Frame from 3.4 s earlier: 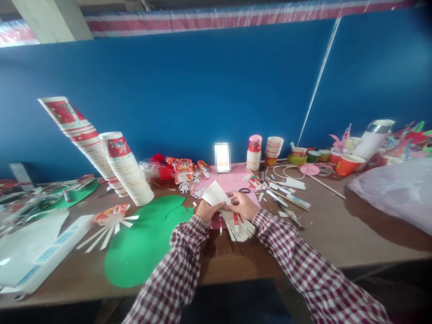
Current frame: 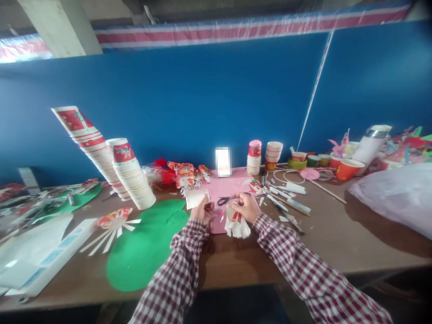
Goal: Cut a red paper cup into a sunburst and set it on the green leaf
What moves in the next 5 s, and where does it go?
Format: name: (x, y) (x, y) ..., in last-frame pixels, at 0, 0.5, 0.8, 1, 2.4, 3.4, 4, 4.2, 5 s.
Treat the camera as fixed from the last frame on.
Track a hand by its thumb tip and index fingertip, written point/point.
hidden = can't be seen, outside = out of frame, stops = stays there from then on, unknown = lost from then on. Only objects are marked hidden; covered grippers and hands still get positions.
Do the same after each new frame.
red and white fringed paper cup piece: (237, 222) (245, 211) (246, 208) (243, 207) (226, 196) (224, 190) stops
small white paper sheet: (196, 199) (215, 186) (218, 182) (217, 188) hidden hidden hidden hidden (214, 191)
left hand: (209, 193)/(208, 196) (223, 194)/(219, 192) (222, 187)/(219, 186) (220, 184)/(217, 183) (219, 195)/(218, 195) (225, 199)/(224, 199) (225, 200)/(221, 200) stops
right hand: (229, 204)/(231, 199) (237, 195)/(237, 196) (240, 192)/(239, 194) (241, 190)/(239, 192) (234, 196)/(227, 196) (230, 197)/(231, 194) (230, 198)/(232, 202) (231, 198)/(233, 201) (234, 198)/(234, 201)

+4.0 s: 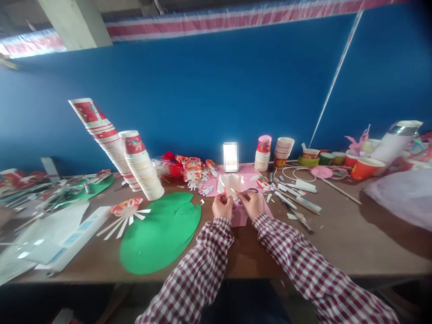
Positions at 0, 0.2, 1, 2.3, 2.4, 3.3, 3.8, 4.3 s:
red and white fringed paper cup piece: (230, 185) (230, 186) (233, 185) (195, 185) (197, 185) (217, 189) (214, 188) (213, 187)
black-handled scissors: (249, 191) (249, 191) (249, 191) (238, 193) (240, 188) (247, 181) (247, 183) (244, 189)
left hand: (232, 195)/(228, 195) (232, 196)/(228, 195) (232, 196)/(227, 194) (203, 192)/(200, 191) (205, 192)/(202, 191) (214, 192)/(215, 196) (213, 193)/(211, 192) (211, 192)/(207, 192)
right hand: (237, 194)/(239, 197) (239, 193)/(240, 196) (241, 193)/(241, 196) (252, 193)/(246, 190) (255, 191)/(249, 185) (247, 188)/(245, 188) (247, 190)/(247, 189) (244, 192)/(242, 189)

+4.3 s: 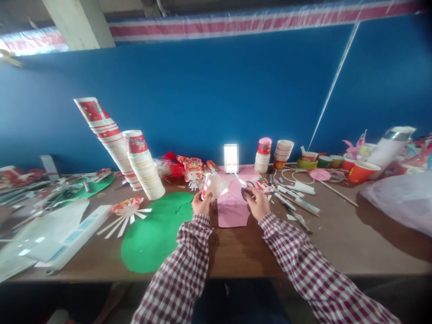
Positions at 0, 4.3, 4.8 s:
black-handled scissors: (245, 189) (232, 204) (233, 204)
right hand: (244, 192)/(243, 190) (230, 210)/(228, 207) (231, 209)/(229, 206)

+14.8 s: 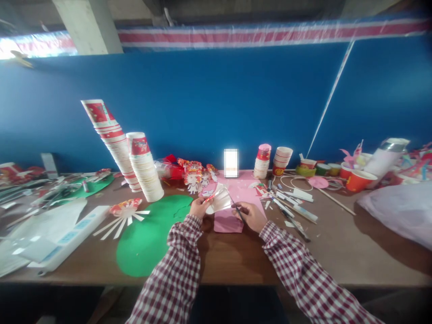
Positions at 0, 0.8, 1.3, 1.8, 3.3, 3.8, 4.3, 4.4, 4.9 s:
red and white fringed paper cup piece: (218, 199) (218, 199) (219, 200) (219, 203) (214, 202) (213, 202) (214, 202) (214, 202) (214, 207)

